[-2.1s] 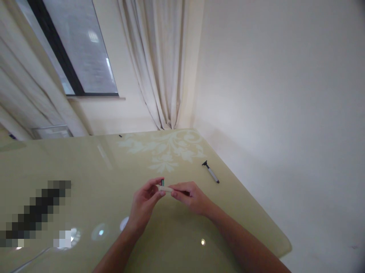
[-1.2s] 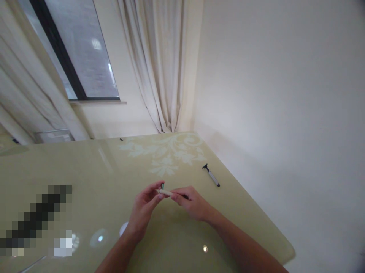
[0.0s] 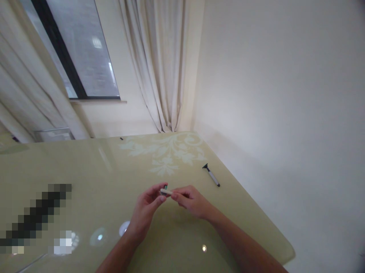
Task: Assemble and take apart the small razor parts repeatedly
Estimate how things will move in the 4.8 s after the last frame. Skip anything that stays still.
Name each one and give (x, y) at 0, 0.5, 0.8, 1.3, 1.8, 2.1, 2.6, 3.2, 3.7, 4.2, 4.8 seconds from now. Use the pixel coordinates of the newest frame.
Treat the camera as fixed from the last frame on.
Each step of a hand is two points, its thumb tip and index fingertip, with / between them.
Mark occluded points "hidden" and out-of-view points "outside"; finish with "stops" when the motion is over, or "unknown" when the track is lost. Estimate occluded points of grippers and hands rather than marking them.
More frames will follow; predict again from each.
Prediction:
white toothbrush with dark bristles: (175, 196) (177, 192) (176, 194) (174, 196) (178, 189) (179, 191) (179, 189) (202, 164) (218, 168) (218, 169) (222, 175)
silver and black razor handle: (213, 177) (213, 177) (213, 177) (213, 177) (213, 177) (213, 177) (213, 177) (213, 177) (213, 177) (213, 177) (203, 174)
green and black razor cartridge: (165, 188) (165, 193) (165, 192) (166, 189) (165, 189) (165, 190) (165, 190) (168, 188) (199, 177) (198, 178) (135, 186)
green and black razor cartridge: (205, 165) (205, 165) (205, 165) (205, 165) (205, 165) (205, 165) (205, 165) (205, 165) (205, 165) (205, 165) (196, 168)
left hand: (166, 195)/(165, 185) (167, 195)/(167, 185) (167, 195)/(166, 185) (167, 194)/(166, 184) (166, 193)/(166, 185) (166, 193)/(166, 185) (167, 194)/(166, 185) (169, 192)/(167, 182) (199, 180)/(197, 175) (198, 180)/(196, 175) (135, 185)/(136, 182)
right hand: (172, 194)/(170, 205) (172, 193)/(170, 201) (172, 195)/(175, 208) (173, 193)/(168, 208) (173, 190)/(169, 191) (173, 190)/(169, 194) (173, 191)/(179, 204) (202, 162)/(195, 164) (218, 167)/(215, 169) (217, 166)/(217, 166) (202, 173)/(201, 172)

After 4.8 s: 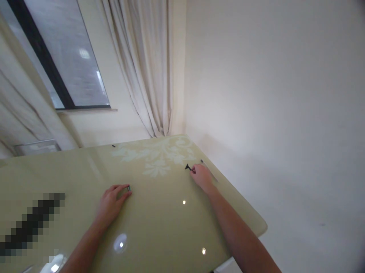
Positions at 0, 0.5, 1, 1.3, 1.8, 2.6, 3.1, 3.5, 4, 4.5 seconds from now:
white toothbrush with dark bristles: (210, 171) (210, 171) (206, 167) (193, 170) (157, 182) (153, 177) stops
silver and black razor handle: (193, 171) (147, 184) (147, 186) (147, 186) (147, 186) (164, 194) stops
green and black razor cartridge: (186, 167) (144, 176) (143, 175) (143, 175) (144, 176) (151, 185) (153, 191) stops
left hand: (129, 189)/(130, 186) (132, 190)/(134, 186) (132, 189)/(134, 185) (141, 188)/(140, 196) (152, 190)/(147, 199) (154, 188)/(154, 187) (155, 195)/(157, 186) stops
right hand: (192, 172)/(191, 171) (148, 182)/(149, 181) (200, 165)/(203, 161) (195, 171)/(193, 170) (157, 183)/(158, 175) (158, 190)/(156, 192) (158, 190)/(161, 201) stops

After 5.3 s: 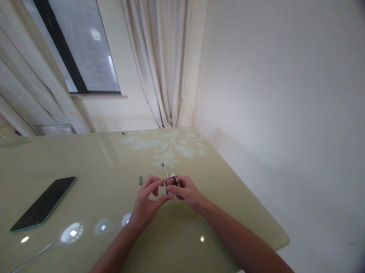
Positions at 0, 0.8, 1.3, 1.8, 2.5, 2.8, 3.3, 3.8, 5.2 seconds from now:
silver and black razor handle: (176, 181) (193, 167) (209, 165) (198, 164) (176, 183) (178, 183) stops
green and black razor cartridge: (141, 180) (141, 180) (140, 182) (157, 181) (168, 192) (169, 192) (169, 191) (168, 192) (168, 189)
green and black razor cartridge: (167, 188) (185, 171) (203, 170) stops
left hand: (171, 193)/(168, 178) (151, 179)/(149, 172) (143, 183)/(143, 180) (161, 185)/(155, 177) (170, 197)/(163, 185) (172, 197)/(169, 183) (172, 197)/(169, 184) (172, 196)/(169, 184) (168, 193)/(170, 183)
right hand: (166, 187)/(168, 190) (186, 172)/(188, 175) (203, 169)/(207, 172) (191, 165)/(193, 171) (169, 191)/(166, 194) (169, 192)/(168, 193) (169, 192)/(168, 193) (169, 191)/(167, 192) (168, 189)/(173, 194)

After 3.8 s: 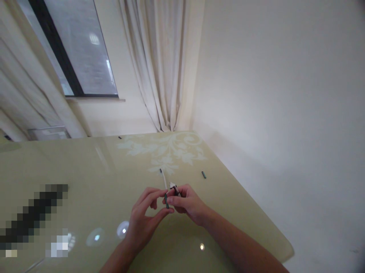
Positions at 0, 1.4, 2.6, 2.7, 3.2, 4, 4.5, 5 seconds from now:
silver and black razor handle: (176, 191) (177, 193) (170, 196) (170, 196) (169, 196) (170, 196) (171, 195) (175, 193)
green and black razor cartridge: (167, 201) (166, 197) (161, 194) (160, 193) (162, 195) (162, 196) (163, 194) (163, 192)
left hand: (171, 205)/(168, 192) (166, 201)/(168, 191) (162, 202)/(163, 187) (161, 201)/(163, 186) (165, 203)/(164, 187) (168, 204)/(165, 190) (168, 200)/(166, 188) (168, 197)/(165, 186)
right hand: (167, 200)/(165, 201) (167, 196)/(171, 202) (170, 194)/(172, 210) (171, 194)/(172, 210) (170, 195)/(176, 212) (169, 197)/(177, 210) (168, 193)/(174, 208) (168, 194)/(174, 207)

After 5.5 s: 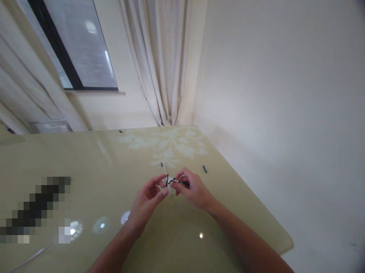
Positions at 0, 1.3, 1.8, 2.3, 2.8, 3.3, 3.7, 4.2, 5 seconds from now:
white toothbrush with dark bristles: (165, 171) (207, 163) (221, 163) (187, 177) (182, 185) (181, 188) (182, 186) (182, 186) (180, 190)
silver and black razor handle: (179, 183) hidden (215, 169) stops
green and black razor cartridge: (167, 180) hidden hidden (208, 158) stops
green and black razor cartridge: (205, 169) (205, 169) (200, 173) (169, 188) (170, 191) (170, 193) (171, 191) (172, 195) (167, 183)
left hand: (167, 188)/(166, 176) (197, 164)/(198, 171) (203, 175)/(200, 171) (172, 194)/(168, 182) (173, 196)/(169, 182) (168, 195)/(169, 186) (171, 195)/(169, 187) (172, 196)/(173, 187) (169, 189)/(167, 180)
right hand: (173, 183)/(175, 180) (207, 150)/(201, 159) (221, 146)/(212, 151) (177, 174)/(179, 184) (170, 188)/(172, 193) (170, 193)/(174, 197) (171, 191)/(174, 193) (173, 193)/(176, 193) (171, 187)/(174, 198)

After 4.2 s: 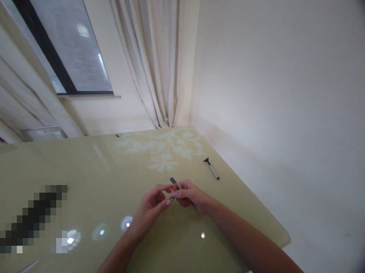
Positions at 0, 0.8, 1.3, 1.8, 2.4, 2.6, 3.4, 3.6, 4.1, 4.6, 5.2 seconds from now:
green and black razor cartridge: (171, 198) (166, 186) (167, 187) stops
left hand: (171, 198)/(172, 189) (168, 192)/(166, 183) stops
right hand: (172, 196)/(175, 195) (170, 190)/(173, 200) (171, 190)/(168, 203) (172, 184)/(168, 195) (171, 187)/(168, 199) (170, 190)/(168, 204) (171, 187)/(168, 201) (171, 187)/(168, 201) (171, 187)/(167, 202) (172, 184)/(168, 199) (170, 186)/(168, 203)

